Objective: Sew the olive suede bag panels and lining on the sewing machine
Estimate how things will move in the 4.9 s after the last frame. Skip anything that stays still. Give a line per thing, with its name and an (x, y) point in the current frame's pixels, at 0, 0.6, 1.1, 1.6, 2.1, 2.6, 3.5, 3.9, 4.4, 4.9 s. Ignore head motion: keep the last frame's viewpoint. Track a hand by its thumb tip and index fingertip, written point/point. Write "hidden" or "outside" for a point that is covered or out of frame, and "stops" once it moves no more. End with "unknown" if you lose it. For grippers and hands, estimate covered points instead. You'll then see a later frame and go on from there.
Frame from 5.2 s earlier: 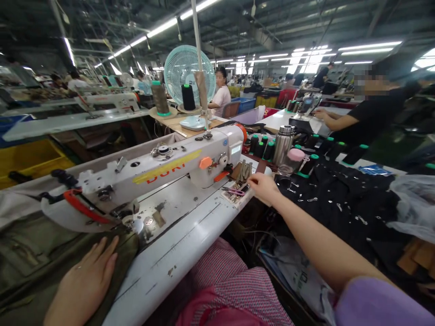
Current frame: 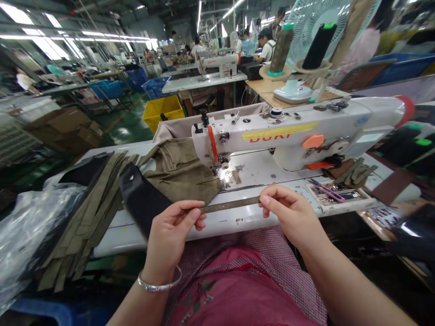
short olive suede strap: (231, 205) (224, 204) (213, 202) (208, 205) (212, 180) hidden hidden hidden hidden hidden
left hand: (200, 212)/(199, 204) (192, 212)/(194, 197) (206, 207)/(211, 204) (203, 215)/(211, 211) (206, 185)/(209, 184) (212, 181)/(215, 180) (212, 180)/(217, 179) (213, 180)/(217, 179) stops
right hand: (264, 199)/(264, 203) (253, 199)/(254, 204) (224, 203)/(225, 204) (223, 205)/(225, 201) (225, 196)/(219, 195) (222, 193)/(212, 191) (223, 190)/(214, 189) (226, 185)/(220, 179) stops

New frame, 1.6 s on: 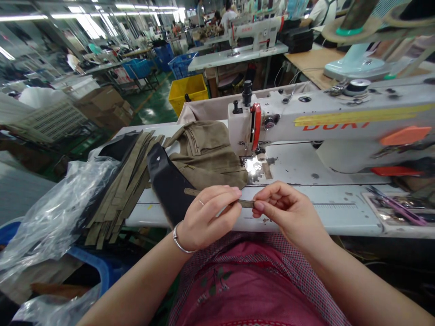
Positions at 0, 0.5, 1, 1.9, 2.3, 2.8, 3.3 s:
short olive suede strap: (239, 202) (241, 171) hidden hidden hidden hidden hidden
left hand: (232, 211)/(244, 211) (234, 176)/(237, 175) (238, 172)/(240, 171) (237, 171)/(243, 170) (239, 170)/(243, 170) stops
right hand: (258, 205)/(261, 200) (255, 192)/(247, 190) (249, 186)/(237, 183) (250, 184)/(240, 181) (253, 178)/(247, 170) stops

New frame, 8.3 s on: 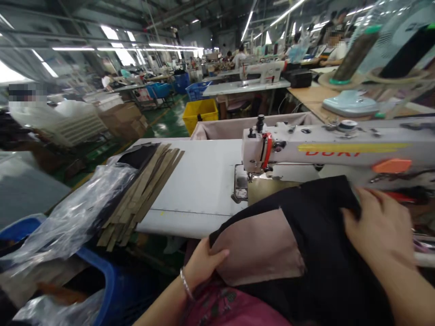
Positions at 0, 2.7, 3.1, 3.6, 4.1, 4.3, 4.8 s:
olive suede bag panel with black lining: (299, 240) (298, 231) (306, 222) (307, 226) (304, 225) stops
long olive suede strap: hidden (221, 214) (244, 228) (255, 227) stops
left hand: (235, 255)/(233, 239) (219, 195)/(229, 191) (244, 198)/(254, 192) (249, 204)/(259, 198) (247, 203)/(257, 195) stops

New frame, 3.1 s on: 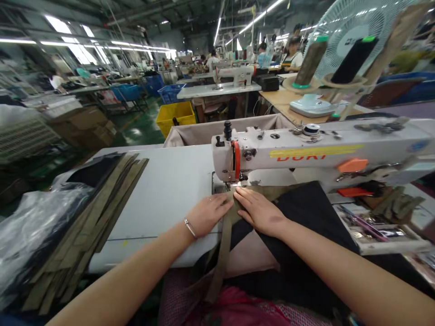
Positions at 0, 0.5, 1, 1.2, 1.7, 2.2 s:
long olive suede strap: (224, 249) (235, 244) stops

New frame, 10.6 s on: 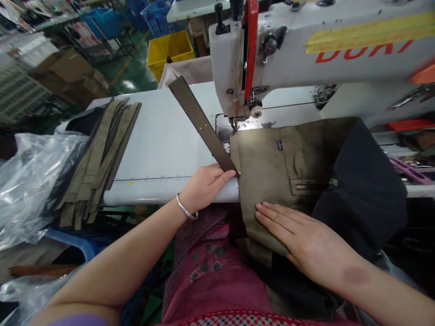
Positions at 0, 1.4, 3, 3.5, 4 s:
olive suede bag panel with black lining: (313, 195) (302, 171) (283, 148) (281, 151) (265, 177)
long olive suede strap: (219, 152) (244, 202) hidden hidden (228, 164)
left hand: (235, 174)/(238, 178) (235, 171)/(243, 163) unknown
right hand: (296, 244)/(258, 217) (285, 213)/(252, 195) (252, 171)/(251, 169) (249, 185)/(250, 182) (249, 185)/(241, 180)

